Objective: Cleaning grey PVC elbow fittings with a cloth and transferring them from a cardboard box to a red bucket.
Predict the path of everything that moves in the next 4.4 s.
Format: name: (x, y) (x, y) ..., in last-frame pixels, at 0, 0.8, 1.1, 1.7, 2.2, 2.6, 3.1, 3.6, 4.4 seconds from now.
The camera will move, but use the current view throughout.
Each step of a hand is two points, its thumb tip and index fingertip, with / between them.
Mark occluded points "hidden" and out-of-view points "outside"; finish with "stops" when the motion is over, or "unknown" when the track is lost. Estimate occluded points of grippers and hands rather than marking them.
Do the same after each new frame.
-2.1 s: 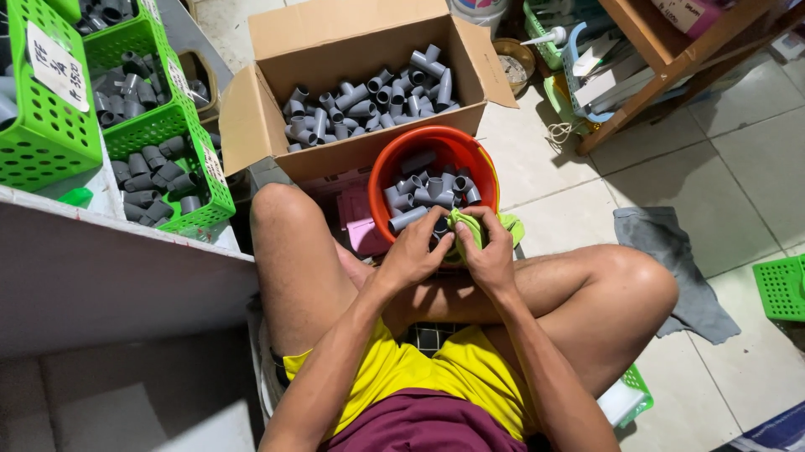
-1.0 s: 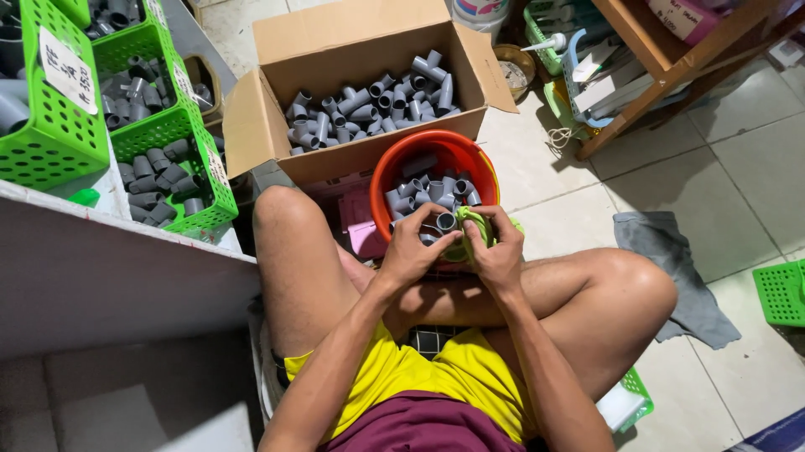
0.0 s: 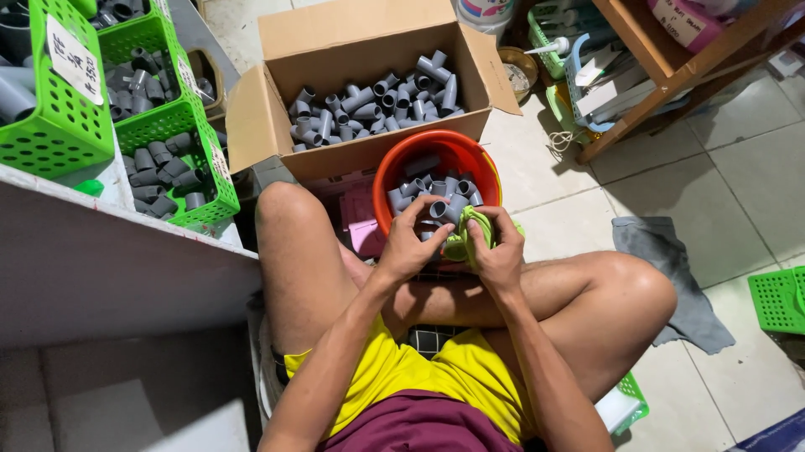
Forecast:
grey PVC tee fitting: (435, 212) (442, 218) (444, 221) (441, 228) stops
left hand: (451, 228)/(448, 201) (451, 232)/(452, 206) (452, 235)/(454, 208) (455, 242)/(458, 214) stops

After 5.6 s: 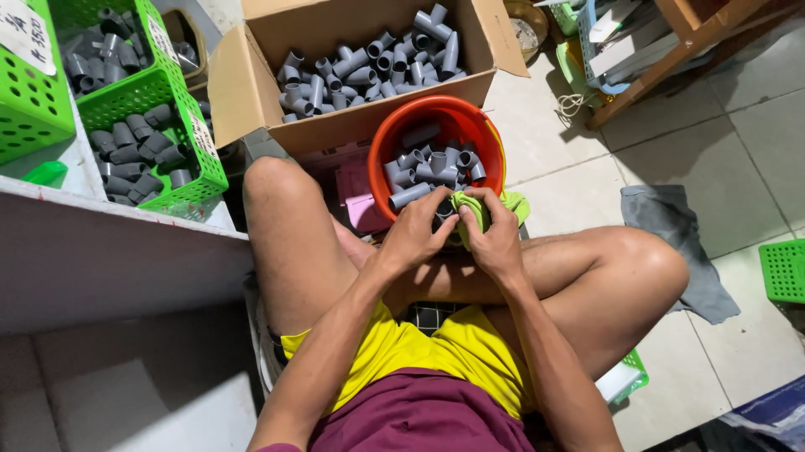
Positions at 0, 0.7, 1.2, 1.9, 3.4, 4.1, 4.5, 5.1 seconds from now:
grey PVC tee fitting: (444, 208) (433, 187) (450, 186) (447, 191) (447, 189) (449, 189) stops
lime green cloth: (477, 213) (474, 212) (468, 222) (473, 213) (480, 207) (482, 207) (491, 207) (493, 207)
left hand: (454, 219)/(455, 195) (440, 190)/(434, 173) (444, 190)/(439, 176) (446, 199)/(441, 190) (448, 196)/(442, 182) (449, 200)/(443, 185) (452, 204)/(449, 188) (453, 203)/(450, 185)
right hand: (462, 209)/(461, 194) (466, 210)/(466, 193) (470, 207)/(471, 189) (470, 208)/(458, 196) (458, 205)/(450, 216) stops

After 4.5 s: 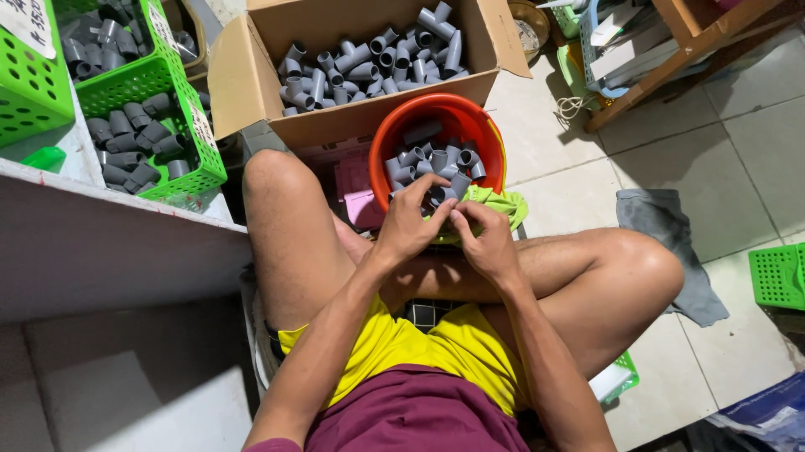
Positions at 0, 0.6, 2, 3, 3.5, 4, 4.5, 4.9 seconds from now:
grey PVC tee fitting: (453, 191) (455, 189) (431, 159) (445, 188) (449, 190) (448, 175) (452, 184) (458, 178)
lime green cloth: (491, 207) (493, 207) (448, 215) (463, 209) (487, 215) (491, 214) (501, 223) (497, 222)
left hand: (452, 203)/(450, 188) (453, 202)/(451, 184) (425, 176)/(414, 159) (446, 202)/(431, 187) (448, 196)/(433, 174) (452, 198)/(439, 157) (458, 211)/(449, 168) (463, 209)/(459, 166)
right hand: (451, 212)/(449, 221) (452, 216)/(450, 219) (456, 206)/(463, 180) (461, 214)/(456, 187) (459, 227)/(464, 168) (463, 240)/(470, 172) (472, 225)/(471, 169) (477, 214)/(481, 166)

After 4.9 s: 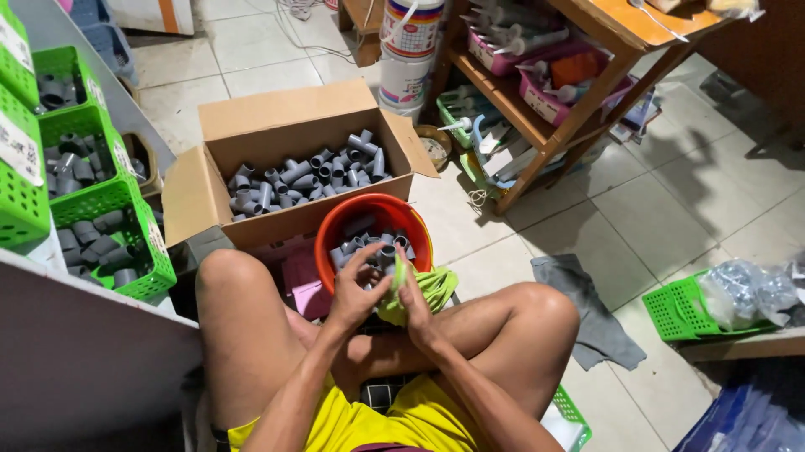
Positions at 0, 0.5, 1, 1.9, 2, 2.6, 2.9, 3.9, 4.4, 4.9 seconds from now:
grey PVC tee fitting: (386, 257) (394, 266) (385, 259) (387, 251) (400, 264) (389, 256) (380, 253) (399, 264) (401, 255) (413, 271)
lime green cloth: (423, 290) (413, 289) (402, 295) (403, 295) (410, 300) (403, 300) (403, 300) (416, 298) (421, 286) (427, 294)
left hand: (394, 283)/(386, 247) (399, 286)/(393, 249) (394, 280)/(385, 243) (391, 273)/(382, 237) (402, 281)/(394, 241) (396, 278)/(386, 240) (387, 276)/(381, 238) (405, 287)/(401, 251) (401, 281)/(401, 244) (411, 289)/(412, 252)
right hand: (404, 284)/(404, 246) (414, 278)/(411, 246) (404, 289)/(407, 246) (395, 291)/(401, 242) (407, 280)/(412, 237) (396, 291)/(403, 241) (391, 299)/(398, 246) (406, 293)/(414, 246) (411, 287)/(420, 243) (423, 282)/(428, 239)

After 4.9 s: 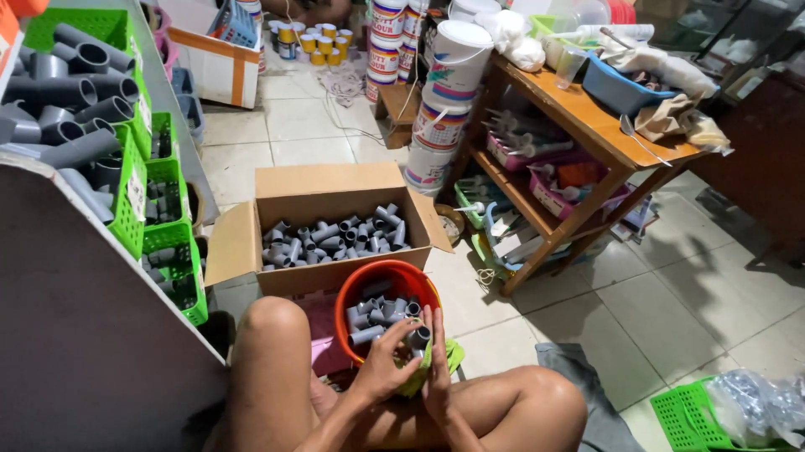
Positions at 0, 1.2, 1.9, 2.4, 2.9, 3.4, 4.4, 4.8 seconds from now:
grey PVC tee fitting: (418, 339) (407, 332) (422, 320) (415, 323) (414, 324) (411, 331) (408, 340) (406, 338)
lime green cloth: (430, 364) (425, 361) (417, 364) (403, 363) (400, 363) (403, 372) (410, 375) (412, 369)
left hand: (415, 357)/(418, 320) (418, 354)/(414, 313) (418, 356)/(410, 313) (82, 168)/outside (323, 302)/(262, 251) (412, 343)/(414, 307) (396, 357)/(402, 332) (397, 368)/(406, 331)
right hand: (428, 351)/(434, 309) (431, 342)/(449, 302) (431, 329)/(435, 308) (421, 330)/(433, 302) (418, 332)/(431, 304) (417, 343)/(432, 311) (407, 351)/(437, 310) (397, 348)/(432, 305)

